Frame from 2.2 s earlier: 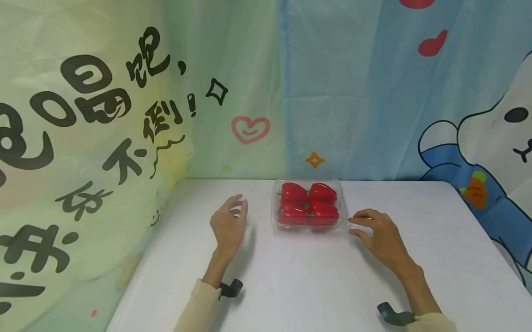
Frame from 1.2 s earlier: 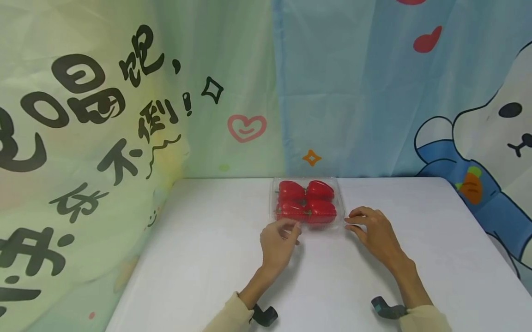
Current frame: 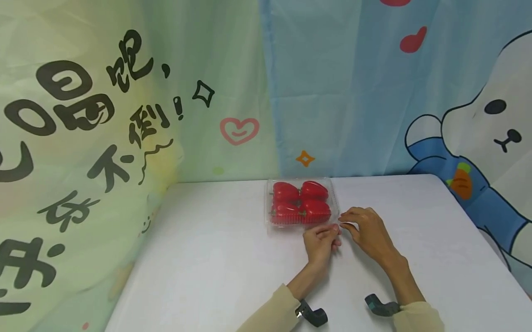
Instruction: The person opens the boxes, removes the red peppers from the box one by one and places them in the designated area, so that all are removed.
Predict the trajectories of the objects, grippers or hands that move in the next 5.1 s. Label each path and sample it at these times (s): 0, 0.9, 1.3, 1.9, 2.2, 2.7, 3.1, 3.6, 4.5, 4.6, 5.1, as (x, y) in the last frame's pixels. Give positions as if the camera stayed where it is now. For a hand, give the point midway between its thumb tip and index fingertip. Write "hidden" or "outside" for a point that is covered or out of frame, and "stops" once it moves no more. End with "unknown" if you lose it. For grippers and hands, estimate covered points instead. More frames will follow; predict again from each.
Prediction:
right hand: (348, 220) (349, 219) (350, 220) (352, 220) (352, 220) (352, 220) (353, 220) (348, 219) (345, 192) (345, 188) (348, 168)

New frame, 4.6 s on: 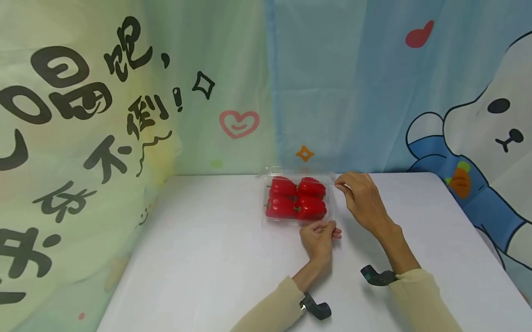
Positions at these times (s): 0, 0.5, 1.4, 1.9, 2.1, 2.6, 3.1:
left hand: (342, 220) (342, 224) (343, 227) (346, 236) (331, 225) (264, 205) (268, 213)
right hand: (345, 186) (348, 166) (344, 147) (342, 146) (342, 147) (342, 150) (341, 151)

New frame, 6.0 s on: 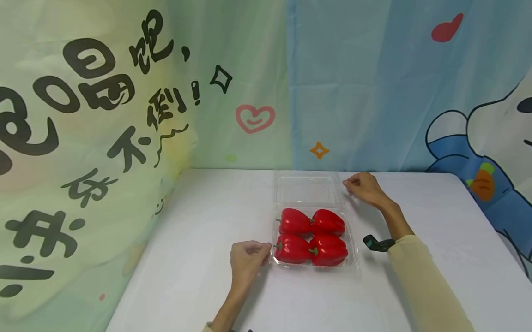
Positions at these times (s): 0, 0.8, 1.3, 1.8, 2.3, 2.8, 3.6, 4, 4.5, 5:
left hand: (279, 245) (276, 240) (273, 217) (279, 211) (282, 210) stops
right hand: (351, 182) (356, 190) (352, 206) (349, 224) (347, 237) (342, 242) (339, 246) stops

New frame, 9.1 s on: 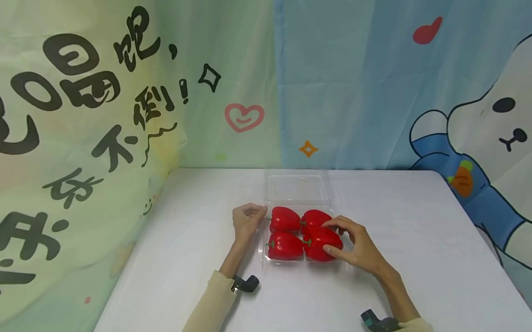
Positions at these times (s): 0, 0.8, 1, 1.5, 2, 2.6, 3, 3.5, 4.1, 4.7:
red bell pepper: (323, 244) (324, 243) (325, 242) (331, 237) (336, 234) (343, 231) (346, 228) (350, 225) (354, 223) (357, 221)
right hand: (331, 235) (332, 233) (334, 233) (339, 231) (346, 228) (353, 225) (355, 223) (360, 220) (365, 219) (367, 216)

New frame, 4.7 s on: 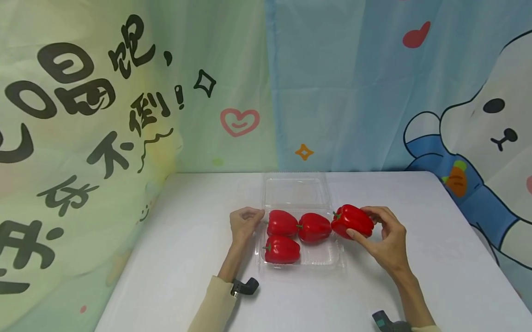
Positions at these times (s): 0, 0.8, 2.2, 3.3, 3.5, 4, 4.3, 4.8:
red bell pepper: (353, 222) (356, 219) (359, 214) (359, 207) (359, 205) (358, 205) (356, 202) (355, 201)
right hand: (363, 218) (367, 214) (371, 209) (371, 200) (371, 199) stops

